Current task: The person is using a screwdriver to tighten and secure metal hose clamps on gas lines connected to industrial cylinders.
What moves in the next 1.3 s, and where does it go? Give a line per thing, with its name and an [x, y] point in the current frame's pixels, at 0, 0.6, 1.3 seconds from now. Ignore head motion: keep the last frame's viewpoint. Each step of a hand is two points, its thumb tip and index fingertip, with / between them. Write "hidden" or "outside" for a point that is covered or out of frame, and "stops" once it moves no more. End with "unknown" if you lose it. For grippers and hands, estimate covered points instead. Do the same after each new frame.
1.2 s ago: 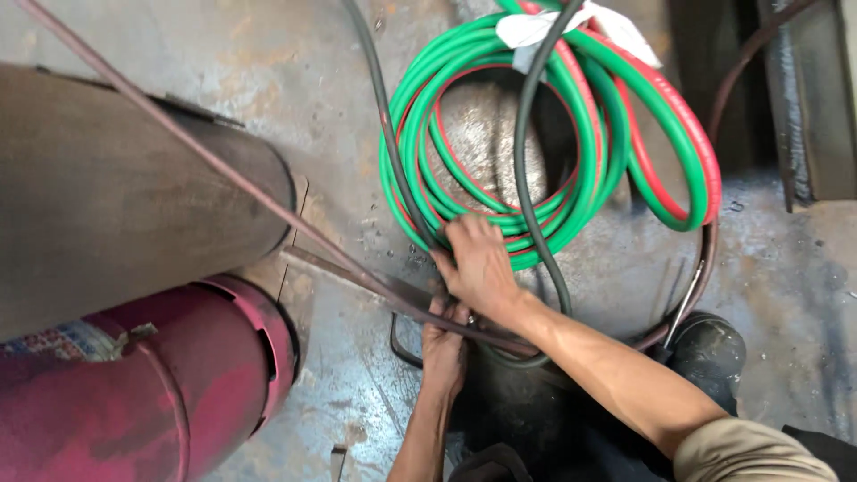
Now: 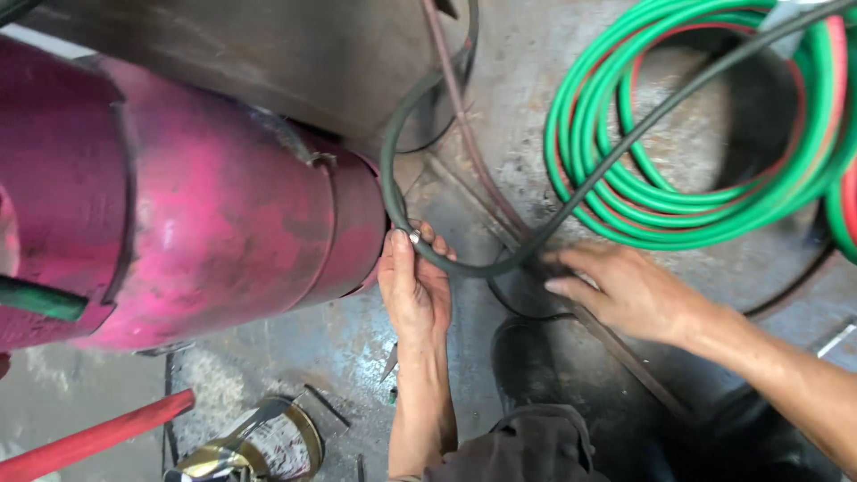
black rubber gas hose: [462, 269] [625, 261] [594, 226]
left hand: [403, 238]/[422, 230] [571, 298]/[567, 281] [514, 273]/[511, 249]
right hand: [552, 285]/[545, 263] [468, 217]/[477, 228] [570, 299]/[562, 253]

